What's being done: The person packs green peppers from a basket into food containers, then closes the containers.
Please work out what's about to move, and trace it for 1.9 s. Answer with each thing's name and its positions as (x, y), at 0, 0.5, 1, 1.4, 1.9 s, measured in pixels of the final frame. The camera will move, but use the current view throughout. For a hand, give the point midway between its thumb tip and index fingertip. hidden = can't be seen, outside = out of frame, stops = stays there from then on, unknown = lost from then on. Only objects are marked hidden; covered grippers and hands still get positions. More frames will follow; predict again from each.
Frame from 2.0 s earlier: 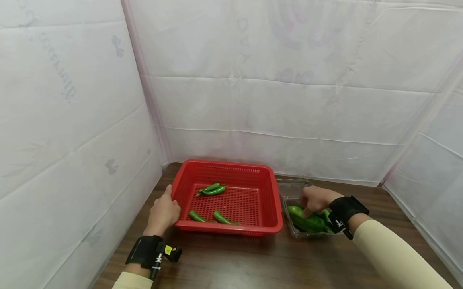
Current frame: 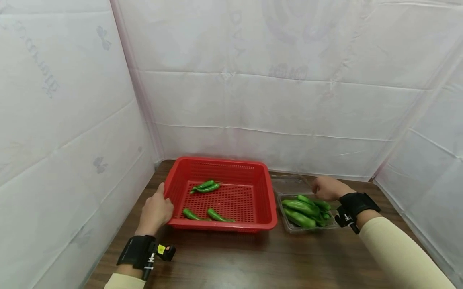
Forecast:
right hand: (309, 195) (319, 204) (320, 203) (318, 202) (286, 182)

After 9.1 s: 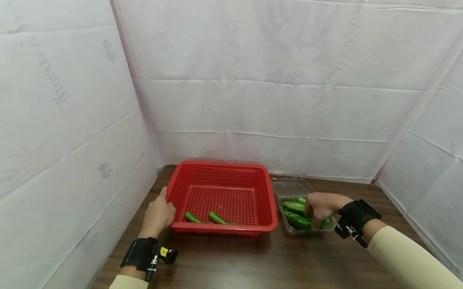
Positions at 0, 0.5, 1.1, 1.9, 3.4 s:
right hand: (307, 227) (308, 219) (302, 218) (302, 221) (264, 199)

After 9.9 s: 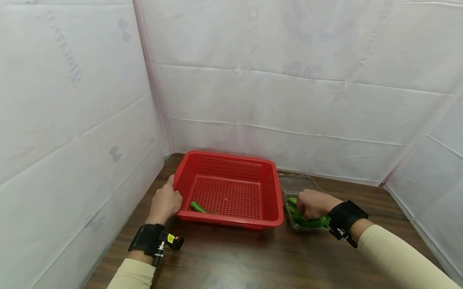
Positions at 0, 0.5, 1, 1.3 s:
right hand: (301, 216) (298, 212) (289, 200) (272, 189)

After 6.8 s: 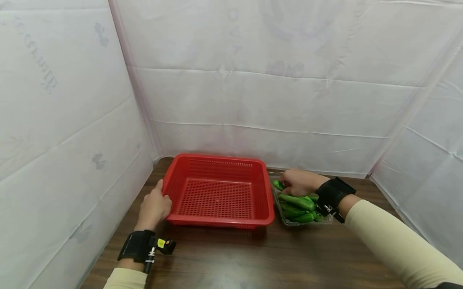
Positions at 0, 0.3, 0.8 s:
green pepper: (280, 185) (286, 188) (289, 199)

